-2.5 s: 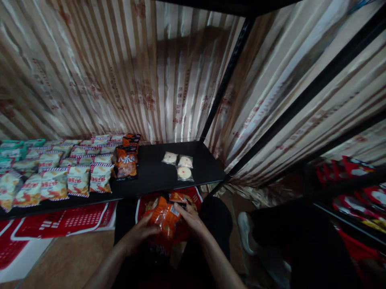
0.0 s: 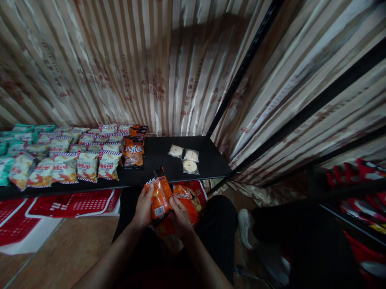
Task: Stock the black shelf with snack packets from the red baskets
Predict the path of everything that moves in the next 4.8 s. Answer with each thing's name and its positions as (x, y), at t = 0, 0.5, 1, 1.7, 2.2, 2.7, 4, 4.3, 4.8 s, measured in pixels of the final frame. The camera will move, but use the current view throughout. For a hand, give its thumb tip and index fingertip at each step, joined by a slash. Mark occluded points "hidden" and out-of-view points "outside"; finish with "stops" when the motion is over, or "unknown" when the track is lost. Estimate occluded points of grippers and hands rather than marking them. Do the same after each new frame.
orange snack packet: (159, 195) (159, 196) (154, 193) (155, 185) (155, 180) (146, 178) (145, 174) (140, 163) (133, 158)
left hand: (153, 184)/(154, 184) (149, 184)/(153, 188) (143, 182)/(148, 187) (140, 185)/(141, 181) (146, 188)/(148, 183) (143, 185)/(144, 180) (137, 187)/(135, 179) (137, 191)/(136, 180) (135, 186)/(133, 175)
right hand: (171, 198)/(167, 196) (167, 200)/(164, 193) (156, 199)/(153, 195) (155, 194)/(156, 185) (154, 192)/(158, 181) (153, 192)/(152, 182) (143, 184)/(146, 177) (138, 172)/(143, 166) (134, 166)/(138, 159)

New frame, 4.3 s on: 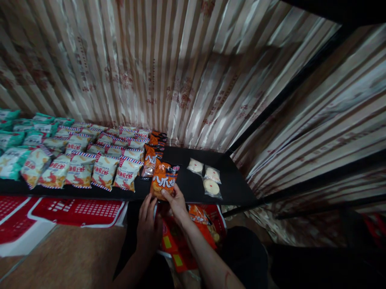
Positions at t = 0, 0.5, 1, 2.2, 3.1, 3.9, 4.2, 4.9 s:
orange snack packet: (163, 180) (154, 171) stops
left hand: (157, 213)/(157, 199) (153, 205)/(152, 190) (150, 199)/(150, 186) (155, 184)/(156, 173) stops
right hand: (163, 191)/(166, 183) (154, 180)/(158, 172) (152, 180)/(156, 171) (169, 161)/(170, 158) (164, 152)/(162, 151) (163, 154)/(161, 152) stops

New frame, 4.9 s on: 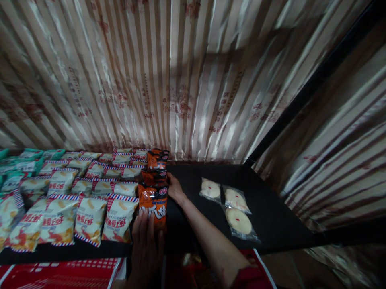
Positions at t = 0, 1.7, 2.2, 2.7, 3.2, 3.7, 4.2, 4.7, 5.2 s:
orange snack packet: (153, 179) (153, 179) (153, 179) (153, 179) (156, 179) (158, 173) stops
right hand: (163, 183)/(161, 176) (167, 183)/(165, 175) (164, 191)/(161, 190) (162, 189)/(161, 194) (158, 196)/(159, 187) (161, 188)/(162, 180) (160, 187)/(162, 178) (170, 191)/(169, 190) (159, 205)/(162, 203)

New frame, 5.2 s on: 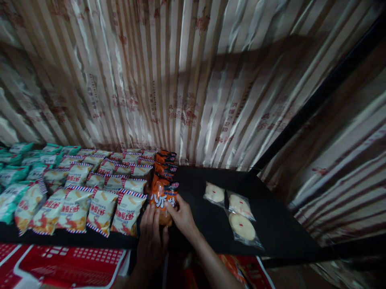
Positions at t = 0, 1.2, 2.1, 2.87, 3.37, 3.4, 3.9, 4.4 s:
orange snack packet: (230, 265) (230, 265) (230, 265) (230, 265) (223, 269) (223, 270) (224, 275) (214, 284)
left hand: (162, 226)/(158, 210) (161, 225)/(161, 209) (163, 226)/(160, 209) outside/(212, 281) (207, 280)/(204, 259) (207, 279)/(204, 259) (199, 272)/(202, 273) (189, 278)/(190, 280)
right hand: (165, 203)/(167, 202) (165, 203)/(168, 188) (180, 214)/(180, 198) (243, 288)/(238, 272) (243, 286)/(238, 277) (244, 286)/(239, 277) outside/(241, 277) outside/(234, 288)

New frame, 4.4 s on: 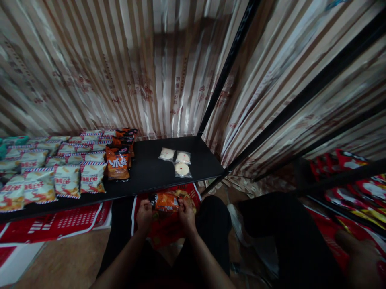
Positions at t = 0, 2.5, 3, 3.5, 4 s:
orange snack packet: (165, 202) (157, 208) (157, 210) (150, 213) (150, 213)
left hand: (149, 203)/(150, 204) (144, 212)/(142, 211) (143, 208)/(140, 207) (140, 200)/(138, 200) (142, 197)/(141, 196)
right hand: (182, 206)/(178, 202) (179, 221)/(177, 206) (171, 211)/(170, 201) (163, 213)/(160, 206) (156, 215)/(153, 211)

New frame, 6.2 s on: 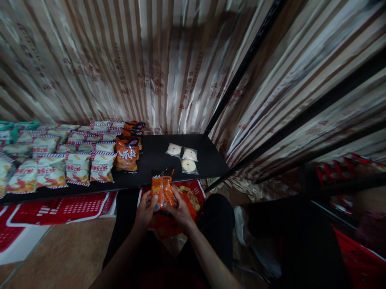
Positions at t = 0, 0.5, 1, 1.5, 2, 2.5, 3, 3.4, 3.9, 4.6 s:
orange snack packet: (162, 190) (163, 188) (156, 186) (152, 186) (151, 192) (156, 199) (153, 200) (148, 196) (142, 187) (141, 176)
left hand: (158, 195)/(154, 192) (157, 195)/(156, 193) (154, 192)/(156, 191) (156, 191)/(157, 190) (151, 192)/(154, 189) (154, 202)/(158, 196) (149, 208)/(153, 200) (144, 209)/(146, 200) (139, 200)/(141, 192) (132, 194)/(129, 187)
right hand: (164, 204)/(168, 185) (163, 204)/(169, 186) (159, 207)/(160, 191) (156, 209)/(153, 198) (165, 197)/(164, 189) (168, 183)/(164, 187) (165, 179)/(166, 191) (162, 179)/(158, 185) (144, 201)/(144, 191) (140, 188)/(143, 180)

